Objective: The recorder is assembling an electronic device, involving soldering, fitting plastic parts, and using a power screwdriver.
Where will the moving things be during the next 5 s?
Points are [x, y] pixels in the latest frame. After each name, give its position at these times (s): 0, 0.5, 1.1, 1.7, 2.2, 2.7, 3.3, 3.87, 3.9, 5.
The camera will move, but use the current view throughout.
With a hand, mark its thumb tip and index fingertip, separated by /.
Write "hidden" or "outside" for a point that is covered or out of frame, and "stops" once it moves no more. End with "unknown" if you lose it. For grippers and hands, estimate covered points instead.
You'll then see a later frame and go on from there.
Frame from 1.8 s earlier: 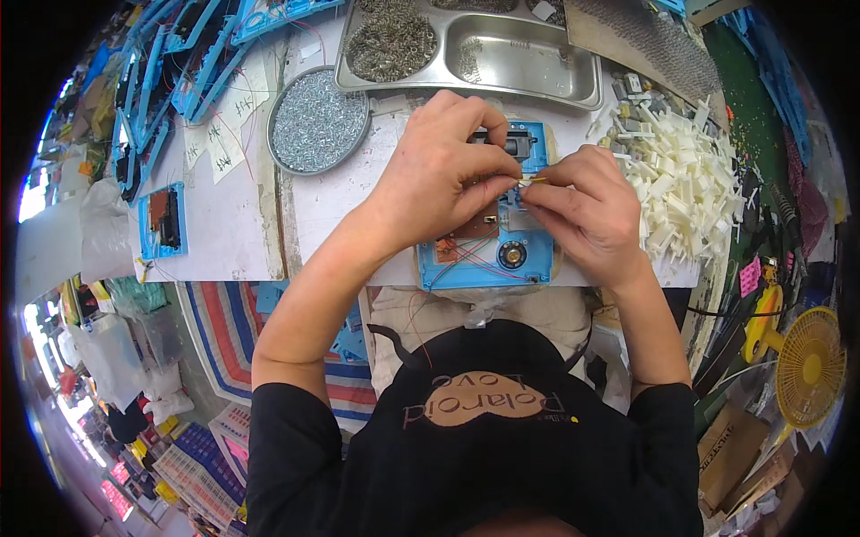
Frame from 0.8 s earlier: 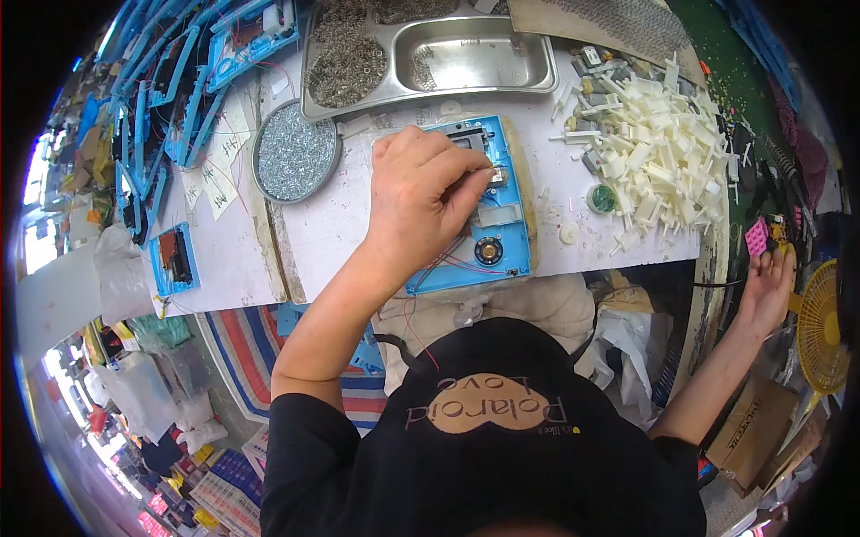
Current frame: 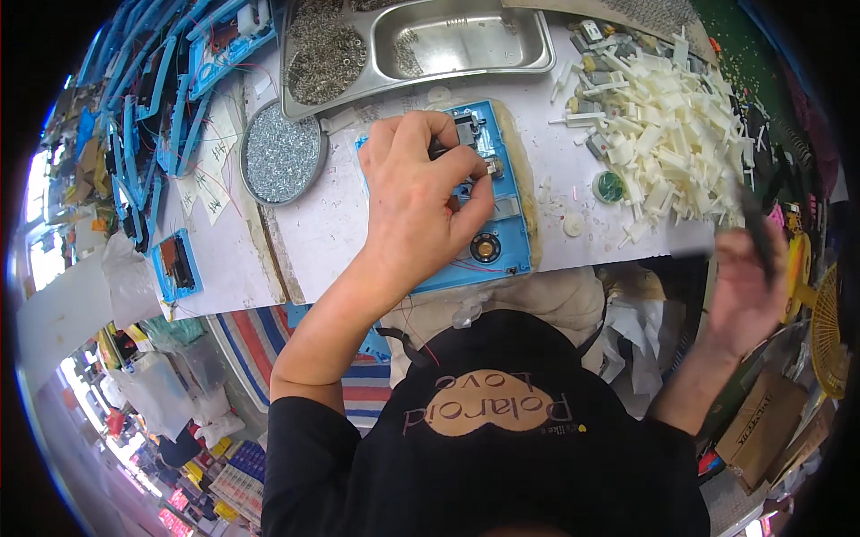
black soldering iron: [757, 235] [617, 239] [611, 235] [612, 243] [600, 237] [617, 239] [622, 236] [601, 225] [600, 225] [622, 223]
left hand: [476, 186]/[474, 178] [476, 184]/[476, 174] [477, 184]/[476, 171] [477, 184]/[477, 168] [475, 186]/[477, 169] [477, 181]/[476, 168] [475, 181]/[470, 172] [475, 170]/[479, 162] [475, 170]/[480, 162] [438, 171]/[440, 154]
right hand: [782, 264]/[764, 213] [608, 258]/[621, 229] [603, 254]/[615, 225] [605, 260]/[616, 233] [590, 258]/[602, 231] [610, 258]/[622, 234] [615, 257]/[630, 230] [591, 242]/[603, 216] [590, 243]/[601, 215] [617, 245]/[630, 220]

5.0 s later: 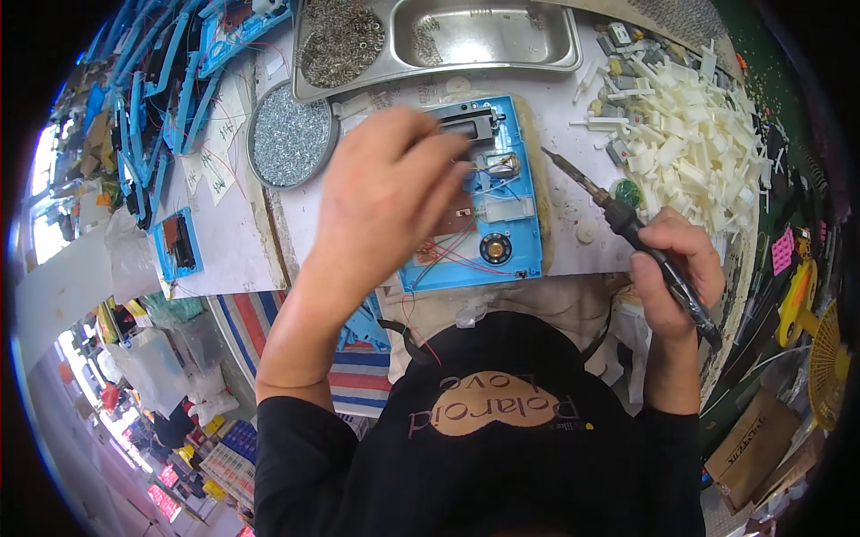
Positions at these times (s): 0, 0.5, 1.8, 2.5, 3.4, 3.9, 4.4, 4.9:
black soldering iron: [637, 235] [640, 228] [625, 211] [569, 226] [564, 230] [558, 223] stops
thin red wire: hidden hidden [466, 148] [443, 159] stops
left hand: [453, 165]/[456, 148] [483, 181]/[498, 170] [448, 166]/[443, 154] [440, 168]/[431, 166] stops
right hand: [630, 256]/[646, 232] [635, 249]/[649, 221] [620, 234]/[635, 202] [561, 247]/[573, 217] [560, 242]/[561, 228] [554, 241]/[553, 224] stops

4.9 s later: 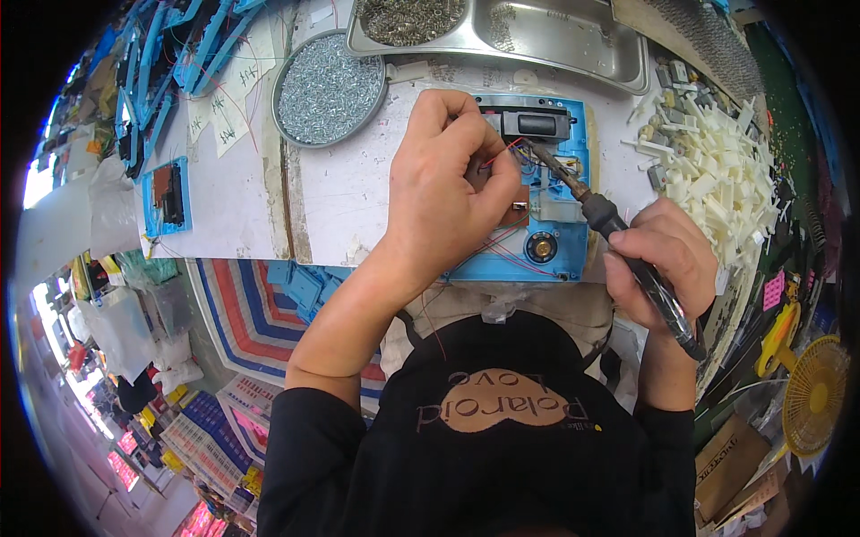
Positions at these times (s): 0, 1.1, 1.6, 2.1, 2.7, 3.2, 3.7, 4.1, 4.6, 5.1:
black soldering iron: [615, 234] [630, 237] [627, 226] [626, 222] [641, 237] [654, 243] [657, 241] [682, 252] [621, 152] [612, 146]
left hand: [498, 156]/[492, 152] [498, 158]/[492, 151] [505, 157]/[494, 145] [507, 156]/[495, 148] [505, 154]/[493, 146] [502, 153]/[492, 142] [499, 150]/[491, 138] [554, 204]/[558, 187] [536, 194]/[533, 184] [538, 192]/[533, 183]
right hand: [607, 246]/[618, 233] [621, 255]/[637, 232] [618, 238]/[628, 213] [616, 235]/[624, 209] [635, 255]/[649, 232] [649, 263]/[667, 239] [650, 261]/[669, 238] [676, 279]/[699, 255] [584, 200]/[606, 142] [568, 188]/[597, 131]

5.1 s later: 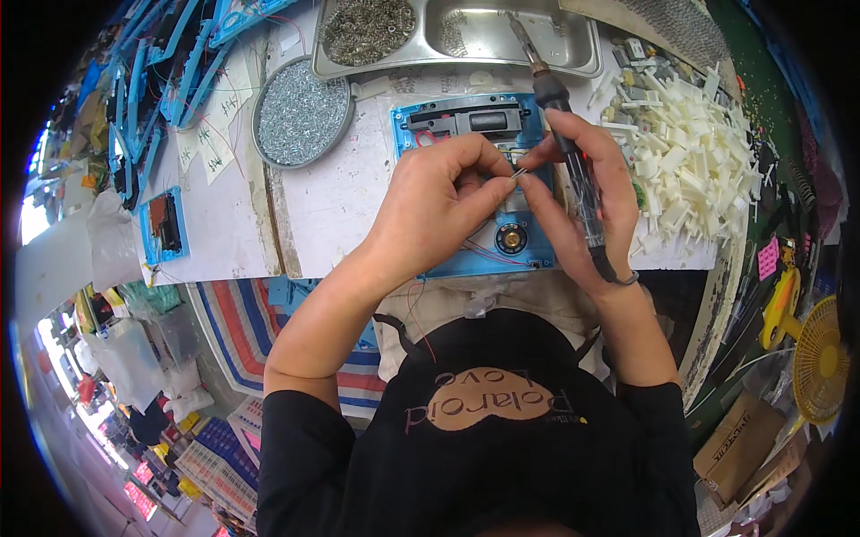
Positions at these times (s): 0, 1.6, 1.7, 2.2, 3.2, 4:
black soldering iron: [564, 130] [613, 250] [612, 248] [631, 245] [618, 253] [784, 294]
left hand: [503, 187]/[498, 178] [491, 220]/[495, 211] [491, 222]/[498, 211] [491, 222]/[498, 212] [494, 224]/[499, 215] [479, 230]/[482, 218]
right hand: [530, 178]/[545, 118] [612, 273]/[610, 246] [611, 269]/[610, 240] [640, 265]/[638, 235] [618, 270]/[617, 246] [795, 312]/[796, 297]

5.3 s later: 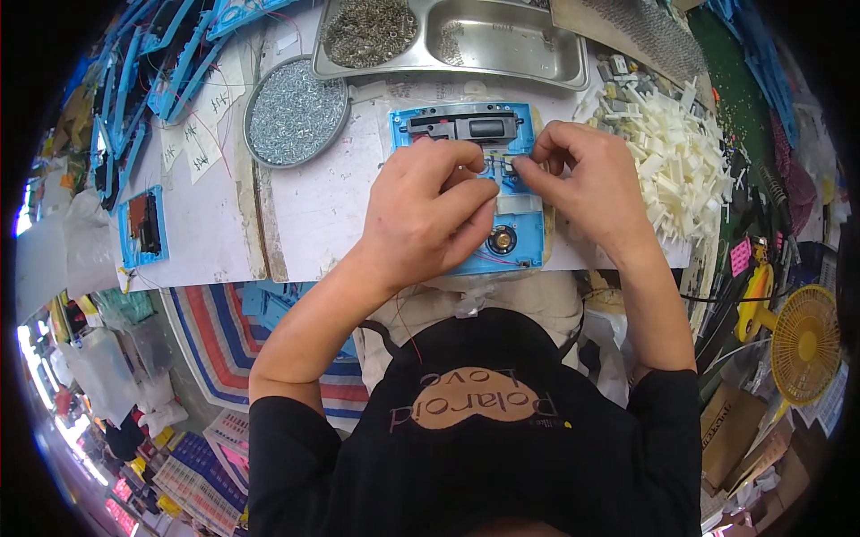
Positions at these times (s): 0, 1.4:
left hand: [481, 203]/[489, 189] [492, 188]/[504, 161]

